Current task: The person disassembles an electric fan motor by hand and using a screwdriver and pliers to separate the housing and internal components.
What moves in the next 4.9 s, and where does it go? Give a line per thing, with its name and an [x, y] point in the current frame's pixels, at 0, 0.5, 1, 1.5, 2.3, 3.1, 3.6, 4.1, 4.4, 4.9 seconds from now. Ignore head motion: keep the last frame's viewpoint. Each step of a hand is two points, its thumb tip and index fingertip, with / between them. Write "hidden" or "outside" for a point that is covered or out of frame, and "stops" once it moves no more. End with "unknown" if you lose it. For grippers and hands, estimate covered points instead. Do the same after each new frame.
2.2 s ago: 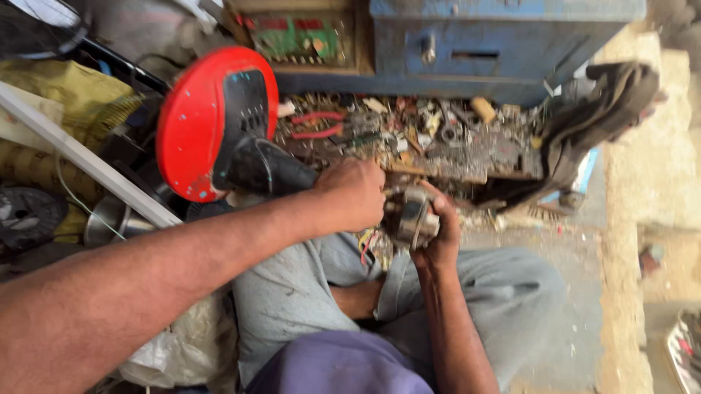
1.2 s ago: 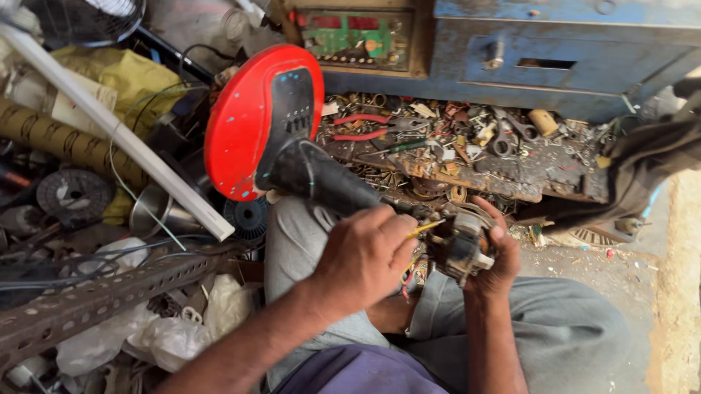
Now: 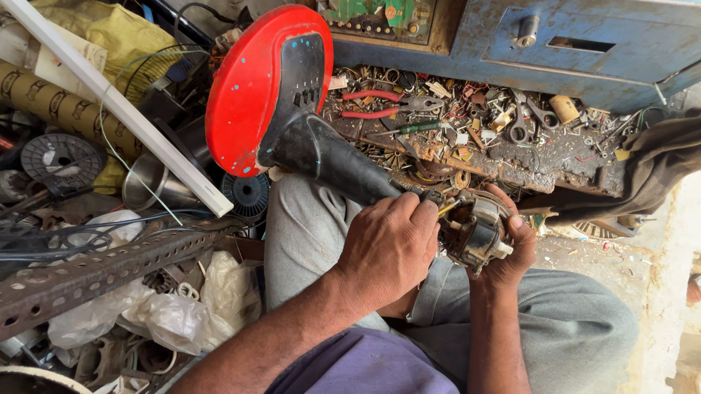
table fan with red base, black neck and exposed motor: [320, 154] [324, 150] [333, 146] [339, 128] [325, 129] [321, 130] [326, 125] [320, 126] [329, 140] [362, 164]
small yellow screwdriver: [445, 210] hidden hidden hidden hidden hidden hidden hidden [501, 172] hidden
left hand: [434, 227]/[424, 228] [467, 227]/[458, 222] [458, 190]/[452, 195] [473, 195]/[476, 189] [450, 192]/[449, 176] [452, 210]/[440, 202] [447, 196]/[440, 189] [456, 193]/[449, 188] [477, 187]/[476, 180] [520, 277]/[517, 272]
right hand: [517, 221]/[491, 186] [516, 218]/[492, 187] [524, 212]/[501, 186] [529, 208]/[503, 186] [516, 213]/[490, 190] [511, 207]/[486, 193] [522, 210]/[494, 189] [522, 203]/[491, 187] [523, 212]/[494, 195] [520, 199]/[497, 188]

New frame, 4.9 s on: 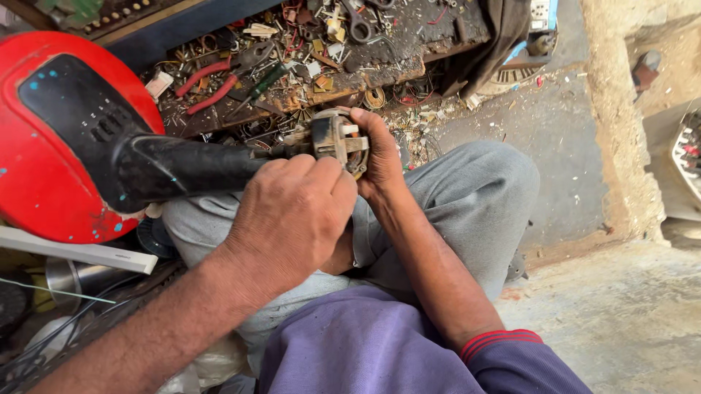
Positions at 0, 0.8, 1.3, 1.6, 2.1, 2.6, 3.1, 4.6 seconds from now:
table fan with red base, black neck and exposed motor: [181, 167] [182, 166] [185, 168] [167, 171] [174, 170] [180, 172] [190, 171] [181, 173]
left hand: [339, 204]/[333, 202] [343, 192]/[337, 189] [344, 193]/[339, 193] [342, 227]/[340, 213] [359, 213]/[352, 199] [369, 198]/[377, 179] [354, 216]/[345, 205] [350, 181]/[348, 180]
right hand: [359, 110]/[337, 110] [352, 111]/[332, 109] [352, 111]/[333, 111] [349, 109]/[332, 125] [357, 118]/[341, 126] [353, 117]/[338, 124] [364, 112]/[346, 127] [359, 111]/[348, 117]

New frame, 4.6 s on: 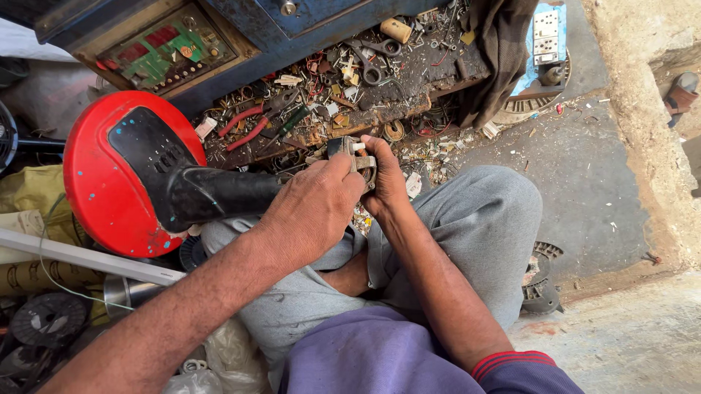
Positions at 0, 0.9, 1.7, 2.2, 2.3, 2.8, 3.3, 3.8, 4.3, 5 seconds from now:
table fan with red base, black neck and exposed motor: [219, 194] [219, 192] [212, 177] [217, 181] [211, 174] [205, 165] [200, 162] [207, 165] [209, 165] [216, 168]
left hand: [346, 195]/[345, 194] [356, 193]/[341, 192] [378, 173]/[377, 162] [369, 196]/[372, 177] [369, 187]/[368, 164] [359, 197]/[353, 188] [352, 188]/[351, 178] [369, 188]/[365, 167] [360, 204]/[353, 196] [356, 205]/[346, 199]
right hand: [368, 137]/[359, 143] [365, 136]/[356, 141] [371, 127]/[359, 141] [372, 131]/[360, 144] [370, 131]/[356, 143] [361, 130]/[349, 136] [359, 129]/[347, 129] [364, 126]/[352, 132] [371, 125]/[355, 137] [374, 127]/[362, 138]

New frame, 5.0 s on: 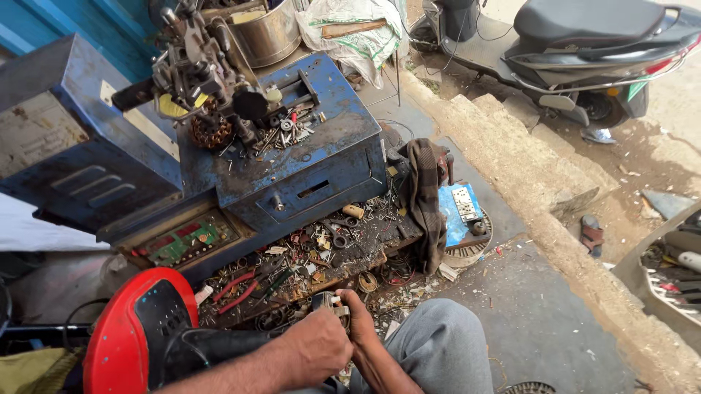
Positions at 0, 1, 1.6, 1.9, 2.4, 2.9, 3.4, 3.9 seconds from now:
table fan with red base, black neck and exposed motor: [214, 349] [201, 361] [199, 371] [201, 368] [200, 357] [197, 361] [200, 361] [203, 337]
small yellow screwdriver: hidden [258, 340] [262, 334] [277, 337] [271, 324] [267, 314] [263, 307] hidden
left hand: [334, 357]/[325, 353] [259, 345]/[252, 344] [260, 344]/[252, 351] [266, 337]/[265, 339] [283, 343]/[277, 341] [282, 329]/[282, 328] [264, 314]/[259, 311] [274, 258]/[269, 248]
right hand: [342, 289]/[335, 299] [336, 303]/[327, 292] [330, 302]/[317, 294] [330, 301]/[318, 292] [335, 302]/[322, 297] [335, 300]/[321, 297] [343, 291]/[326, 296] [344, 283]/[328, 288]

